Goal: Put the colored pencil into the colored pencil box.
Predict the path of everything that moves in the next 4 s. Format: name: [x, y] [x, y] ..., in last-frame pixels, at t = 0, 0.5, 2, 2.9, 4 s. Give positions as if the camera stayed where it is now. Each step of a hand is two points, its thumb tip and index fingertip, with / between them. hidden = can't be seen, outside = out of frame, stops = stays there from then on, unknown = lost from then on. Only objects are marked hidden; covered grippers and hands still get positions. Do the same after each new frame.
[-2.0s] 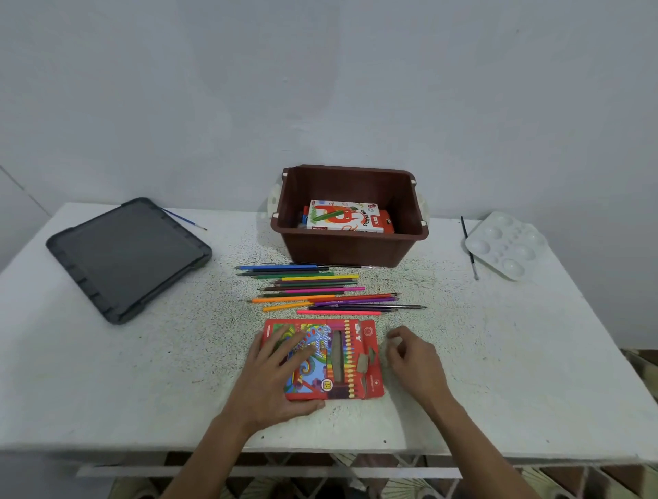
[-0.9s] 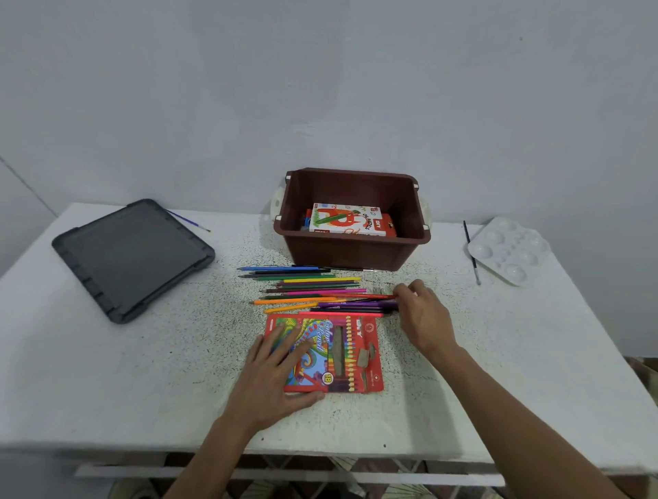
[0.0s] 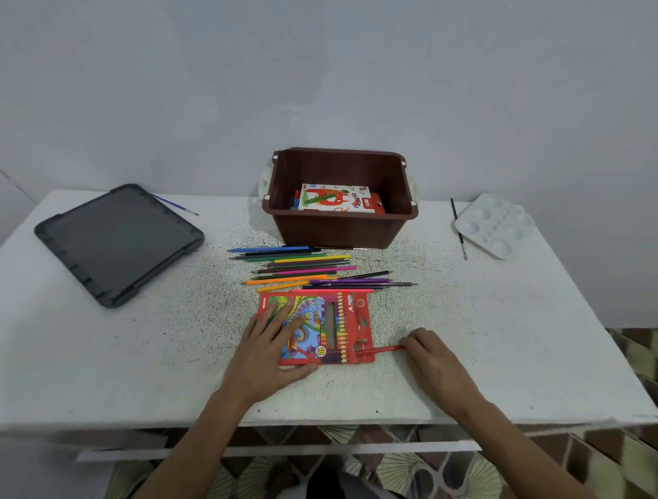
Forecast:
dark brown pencil: [375, 284] [375, 284] [412, 294] [359, 350] hidden
right hand: [407, 355]/[402, 344] [367, 362]/[358, 349] [461, 304]/[453, 294] [383, 355]/[377, 346] [395, 287]/[389, 279]

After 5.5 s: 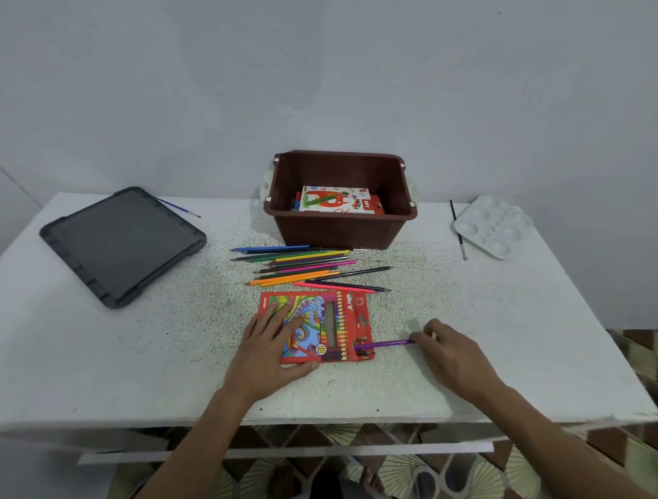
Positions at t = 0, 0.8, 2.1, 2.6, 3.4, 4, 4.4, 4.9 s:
dark navy pencil: [349, 285] [349, 285] [395, 297] [394, 333] [357, 340] hidden hidden hidden
neon coral pencil: [335, 287] [335, 287] [335, 287] [335, 287] [335, 287] [336, 286] [366, 287] [409, 319]
right hand: [422, 352]/[417, 338] [373, 348]/[362, 339] [442, 304]/[439, 296] [443, 336]/[438, 327] [373, 342]/[362, 331] [380, 287]/[371, 274] [409, 293]/[405, 291] [460, 322]/[455, 316]

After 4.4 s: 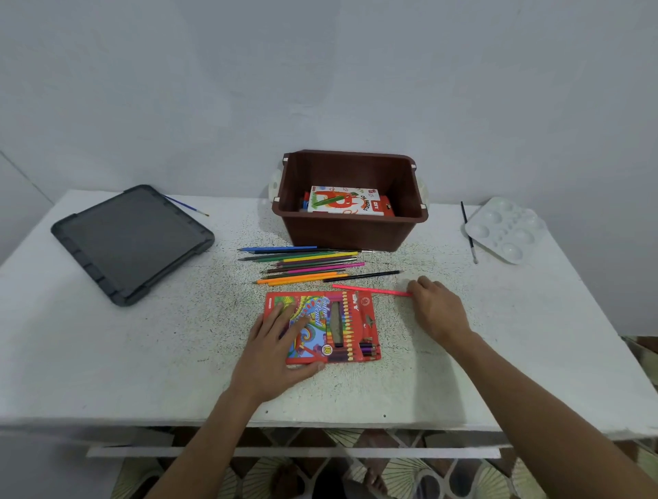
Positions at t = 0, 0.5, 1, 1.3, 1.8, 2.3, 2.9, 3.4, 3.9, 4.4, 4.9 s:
neon coral pencil: [374, 290] [418, 323] [397, 337] [379, 336] [353, 342] hidden hidden hidden hidden hidden hidden
black pencil: [362, 276] [362, 276] [362, 276] [362, 276] [362, 276] [362, 276] [362, 279] [401, 301] [398, 330] [366, 334] [367, 335]
right hand: [417, 297]/[414, 295] [470, 328]/[465, 321] [442, 350]/[432, 338] [434, 347]/[424, 336] [398, 356]/[391, 344] [386, 325]/[385, 325] [402, 294]/[390, 270] [449, 311]/[433, 294] [439, 337]/[427, 326] [375, 348]/[372, 332] [386, 345]/[382, 336]

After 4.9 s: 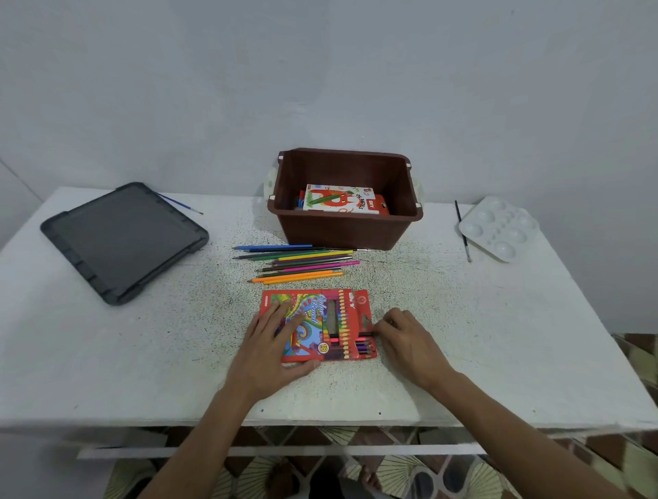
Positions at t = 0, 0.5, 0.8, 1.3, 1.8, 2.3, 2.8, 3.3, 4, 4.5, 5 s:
orange pencil: [291, 276] [291, 276] [291, 276] [291, 276] [291, 276] [257, 285] [301, 312] [313, 324] [400, 326] [350, 330] hidden
left hand: [317, 358]/[301, 311] [317, 359]/[300, 311] [308, 343]/[297, 310] [255, 284]/[254, 273] [257, 305]/[252, 281] [297, 299]/[293, 295] [344, 328]/[338, 322] [347, 333]/[344, 326] [299, 336]/[288, 317] [301, 341]/[291, 319] [292, 309]/[285, 300]
right hand: [381, 343]/[377, 334] [376, 346]/[369, 330] [377, 341]/[373, 326] [377, 341]/[373, 326] [377, 340]/[373, 328] [370, 320]/[363, 309] [354, 327]/[349, 321] [362, 336]/[355, 327] [455, 332]/[448, 320] [369, 348]/[367, 326] [373, 349]/[370, 317]

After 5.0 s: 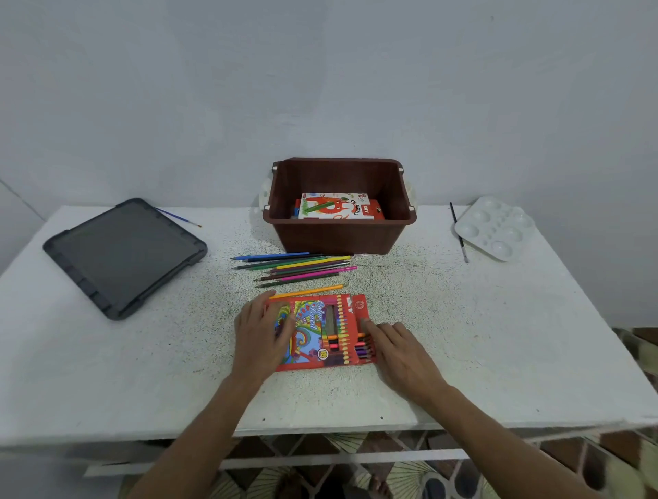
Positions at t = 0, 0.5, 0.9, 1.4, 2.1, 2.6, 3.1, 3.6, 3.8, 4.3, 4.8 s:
yellow-orange pencil: [303, 292] [304, 292] [301, 287] [328, 299] [358, 322] [372, 326] [336, 333] hidden hidden hidden hidden
dark green pencil: [297, 280] [297, 280] [297, 280] [297, 280] [297, 280] [297, 280] [297, 280] [297, 280] [300, 279] [299, 283] [280, 277]
left hand: [290, 316]/[283, 308] [286, 293]/[282, 300] [277, 284]/[280, 285] [303, 304]/[306, 296] [316, 326]/[312, 310] [289, 337]/[278, 317] [285, 338]/[276, 320] [262, 290]/[262, 285] [262, 287]/[262, 284] [269, 305]/[269, 287] [307, 290]/[307, 288]
right hand: [373, 353]/[368, 321] [371, 349]/[369, 320] [371, 351]/[369, 321] [377, 317]/[374, 298] [417, 327]/[400, 312] [424, 328]/[412, 314] [371, 354]/[362, 328] [374, 348]/[368, 322] [373, 348]/[368, 324] [375, 343]/[368, 324] [362, 318]/[359, 302]

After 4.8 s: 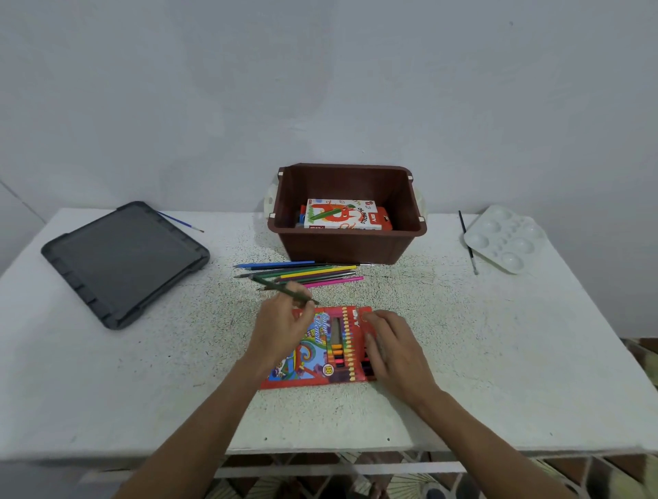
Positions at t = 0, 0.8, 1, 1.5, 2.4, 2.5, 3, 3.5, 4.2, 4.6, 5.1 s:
dark green pencil: [285, 290] [377, 316] [408, 326] [351, 339] hidden hidden hidden hidden hidden hidden hidden
magenta pencil: [323, 283] [323, 283] [323, 283] [323, 283] [325, 283] [324, 289] [325, 289] [325, 265] [316, 313] [393, 325] [390, 324]
left hand: [312, 303]/[312, 301] [297, 306]/[299, 306] [275, 318]/[270, 311] [282, 327]/[273, 315] [301, 297]/[304, 285] [304, 295]/[304, 290] [300, 302]/[308, 292] [318, 288]/[318, 285] [338, 333]/[337, 325] [281, 315]/[282, 312] [275, 331]/[268, 320]
right hand: [370, 334]/[366, 316] [419, 321]/[418, 320] [460, 332]/[455, 320] [377, 348]/[375, 334] [378, 348]/[369, 332] [378, 348]/[369, 330] [378, 345]/[368, 332] [376, 338]/[368, 322] [359, 340]/[354, 331] [438, 340]/[432, 330] [443, 340]/[433, 321]

